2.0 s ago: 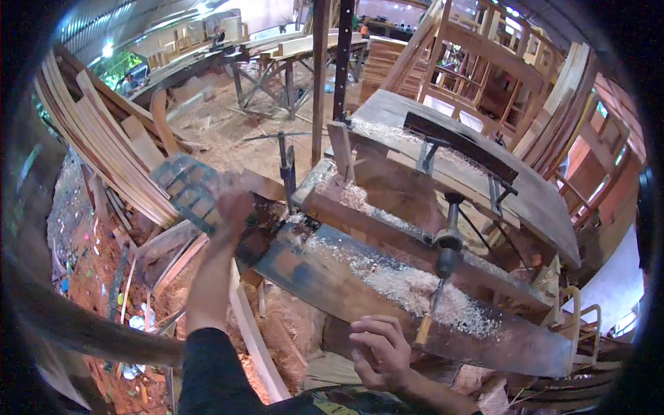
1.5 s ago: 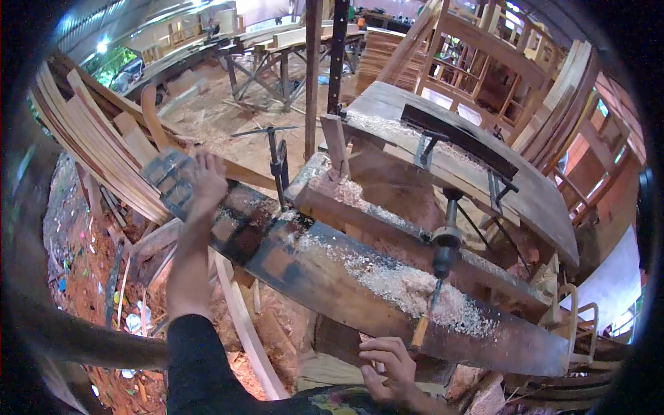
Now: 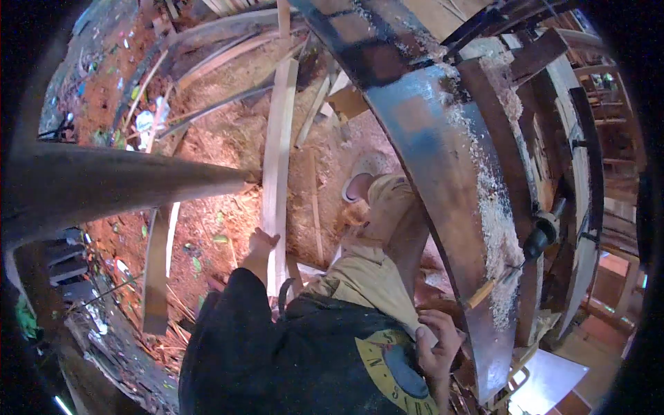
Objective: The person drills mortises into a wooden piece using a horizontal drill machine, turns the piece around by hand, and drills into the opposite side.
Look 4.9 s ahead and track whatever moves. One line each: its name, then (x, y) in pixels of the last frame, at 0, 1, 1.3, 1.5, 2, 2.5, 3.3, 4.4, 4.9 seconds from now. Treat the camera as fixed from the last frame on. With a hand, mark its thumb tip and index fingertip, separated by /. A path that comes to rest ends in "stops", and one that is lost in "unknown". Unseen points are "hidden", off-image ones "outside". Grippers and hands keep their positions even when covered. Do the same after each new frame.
long pale wooden plank with pencil marks: (276, 182) (274, 189) (280, 184) (296, 204) (269, 215) (270, 192) hidden (543, 347) (548, 375)
left hand: (279, 237)/(256, 230) (273, 218)/(256, 209) (266, 208)/(249, 203) (265, 201)/(254, 198) (226, 202)/(221, 194) (220, 158)/(218, 162) (319, 171)/(327, 161) (430, 235)/(429, 201) (429, 230)/(424, 193)
right hand: (420, 329)/(425, 319) (439, 337)/(437, 343) (439, 336)/(439, 340) (442, 335)/(441, 339) (429, 327)/(432, 318) (310, 321)/(316, 285) (422, 384)/(419, 321) (452, 338)/(435, 315) (425, 373)/(465, 344)

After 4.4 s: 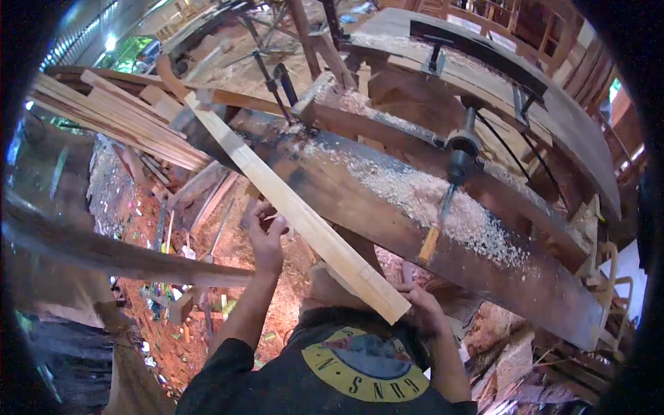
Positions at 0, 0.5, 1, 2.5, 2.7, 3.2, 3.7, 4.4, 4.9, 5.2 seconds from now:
long pale wooden plank with pencil marks: (287, 203) (301, 216) (299, 212) (305, 214) (275, 200) (168, 187) (156, 116) (185, 34) (357, 66) (528, 121)
left hand: (280, 218)/(271, 204) (279, 216)/(272, 203) (270, 213)/(269, 203) (247, 194)/(276, 174) (208, 193)/(230, 167) (56, 160)/(71, 137) (39, 120)/(48, 103) unknown
right hand: (412, 293)/(397, 286) (386, 332)/(405, 285) (376, 319)/(395, 287) (520, 312)/(519, 291) (528, 327)/(525, 307) (480, 260)/(466, 246) (463, 258)/(470, 238) (544, 251)/(559, 213) unknown

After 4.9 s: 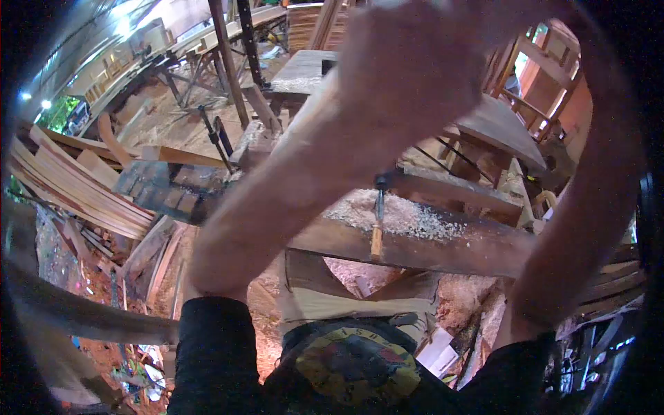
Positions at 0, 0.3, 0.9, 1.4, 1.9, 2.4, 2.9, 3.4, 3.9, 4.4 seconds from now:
long pale wooden plank with pencil marks: (324, 109) (419, 118) (417, 216) (388, 230) (378, 228) (387, 222) (383, 221) (373, 216) (376, 208) (360, 204)
left hand: (462, 24)/outside (503, 174)/(518, 104) (349, 222)/(339, 187) (315, 226)/(311, 200) (305, 218)/(305, 199) (304, 223)/(293, 193) (275, 212)/(267, 194) (255, 209)/(244, 189) (248, 184)/(247, 175) (241, 176)/(234, 186)

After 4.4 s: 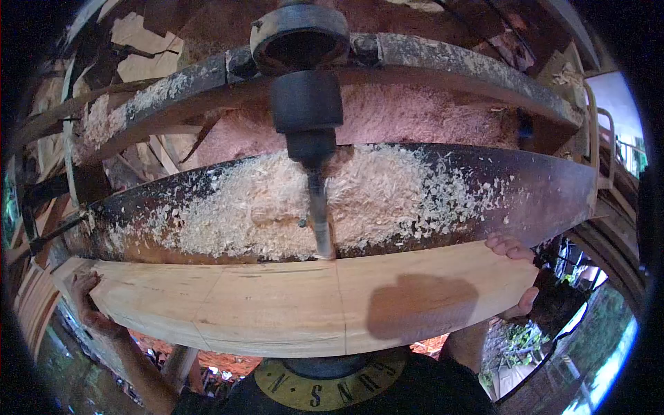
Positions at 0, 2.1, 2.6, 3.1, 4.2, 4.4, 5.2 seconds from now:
left hand: (86, 311)/(94, 278) (85, 303)/(88, 270) (85, 292)/(87, 270) (82, 303)/(87, 267) (118, 288)/(88, 251) (114, 289)/(95, 266) (115, 282)/(93, 269)

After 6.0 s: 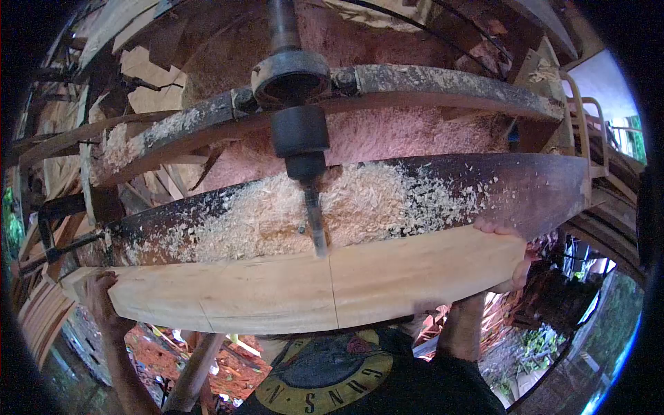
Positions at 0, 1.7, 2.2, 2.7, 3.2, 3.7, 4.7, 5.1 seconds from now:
long pale wooden plank with pencil marks: (254, 296) (260, 304) (266, 305) (289, 303) (312, 295) (321, 293) stops
left hand: (131, 294)/(111, 281) (135, 296)/(111, 280) (142, 303)/(113, 280) (148, 302)/(124, 283) (178, 306)/(148, 284) (184, 307)/(153, 285) (155, 301)/(133, 273) (148, 300)/(127, 283)

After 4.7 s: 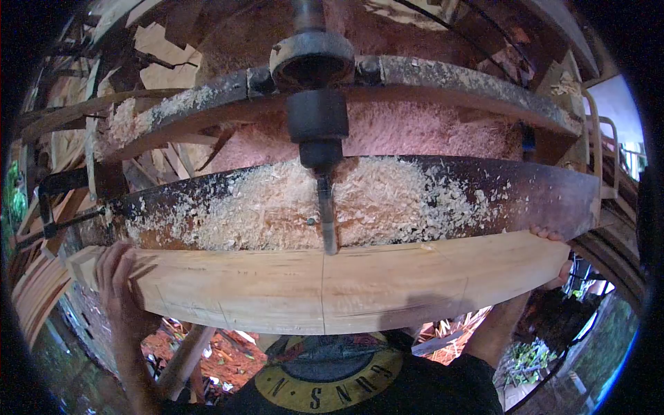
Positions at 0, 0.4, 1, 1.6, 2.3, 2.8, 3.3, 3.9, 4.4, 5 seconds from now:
long pale wooden plank with pencil marks: (327, 290) (327, 289) (328, 289) (327, 283) (324, 266) (326, 297) (298, 301) (272, 294) (263, 292) (266, 290)
left hand: (151, 283)/(129, 253) (145, 281)/(123, 263) (146, 282)/(123, 261) (145, 277)/(120, 260) (137, 265)/(116, 247) (145, 279)/(120, 260) (135, 283)/(113, 261) (120, 276)/(101, 258) (119, 276)/(97, 256) (115, 276)/(94, 252)
right hand: (568, 269)/(555, 239) (569, 270)/(554, 238) (569, 270)/(558, 239) (570, 258)/(553, 225) (572, 243)/(553, 215) (562, 284)/(549, 253) (558, 284)/(542, 254) unknown

